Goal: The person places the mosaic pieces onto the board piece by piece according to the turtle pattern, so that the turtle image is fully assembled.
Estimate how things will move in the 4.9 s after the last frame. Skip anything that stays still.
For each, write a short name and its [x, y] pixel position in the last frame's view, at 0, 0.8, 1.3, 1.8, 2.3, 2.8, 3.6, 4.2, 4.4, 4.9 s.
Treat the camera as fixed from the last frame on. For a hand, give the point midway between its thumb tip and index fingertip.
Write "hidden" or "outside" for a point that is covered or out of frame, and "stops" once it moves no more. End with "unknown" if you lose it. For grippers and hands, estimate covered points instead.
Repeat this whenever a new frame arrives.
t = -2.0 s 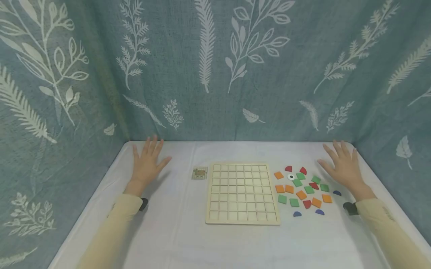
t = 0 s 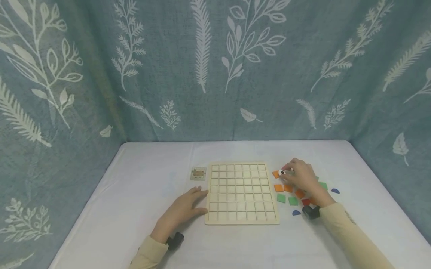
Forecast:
white round eye tile with black dot: [283, 173] [260, 171] [243, 171] [230, 171] [220, 173] [216, 174] stops
right hand: [270, 172] [249, 171] [233, 172] [220, 171] [210, 172] [207, 173] [216, 169] [242, 171] [249, 173] [263, 181]

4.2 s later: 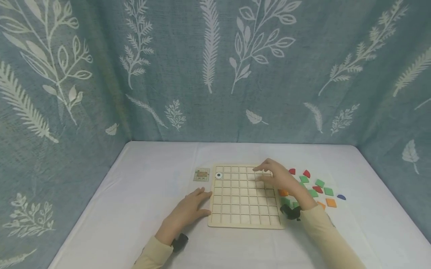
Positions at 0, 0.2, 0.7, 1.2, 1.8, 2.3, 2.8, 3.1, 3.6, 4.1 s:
green square tile: [286, 202] [286, 202] [286, 202] [286, 202] [286, 202] [285, 202] [282, 197] [271, 193] [252, 188] [237, 184]
right hand: [246, 173] [253, 176] [267, 184] [277, 194] [278, 201] [278, 201] [274, 195] [264, 191] [245, 186] [231, 182]

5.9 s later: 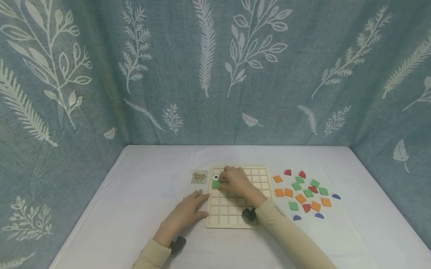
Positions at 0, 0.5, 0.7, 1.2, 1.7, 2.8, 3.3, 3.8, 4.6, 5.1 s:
right hand: [210, 182] [209, 183] [210, 183] [212, 182] [215, 182] [236, 179] [247, 181] [260, 178] [274, 172] [276, 172]

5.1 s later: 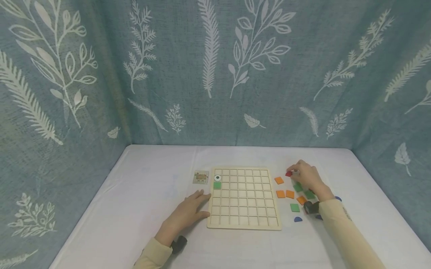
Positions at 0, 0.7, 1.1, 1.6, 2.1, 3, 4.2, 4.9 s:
red quarter-circle tile: [289, 174] [289, 174] [289, 174] [283, 173] [272, 174] [251, 173] [234, 177] [229, 177]
right hand: [278, 173] [280, 173] [280, 174] [273, 174] [263, 174] [242, 173] [225, 177] [221, 177]

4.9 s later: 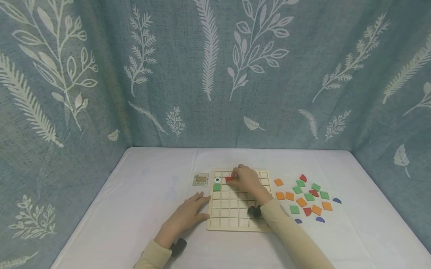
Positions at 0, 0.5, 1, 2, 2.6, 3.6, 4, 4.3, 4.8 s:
right hand: [221, 179] [221, 180] [219, 179] [219, 180] [226, 179] [255, 187] [264, 192] [272, 198] [282, 205]

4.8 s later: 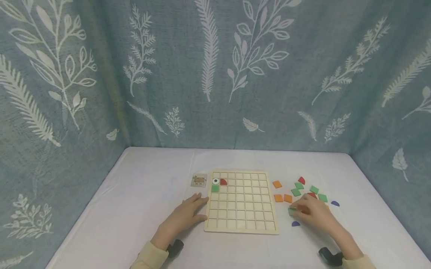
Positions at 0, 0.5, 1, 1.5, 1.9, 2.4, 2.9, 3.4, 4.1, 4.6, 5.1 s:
green square tile: [292, 211] [292, 211] [293, 212] [286, 207] [275, 203] [261, 198] [250, 195] [239, 192] [227, 189] [225, 189] [223, 189]
right hand: [280, 208] [284, 210] [284, 210] [278, 205] [267, 200] [254, 196] [243, 193] [232, 190] [221, 186] [218, 185] [216, 186]

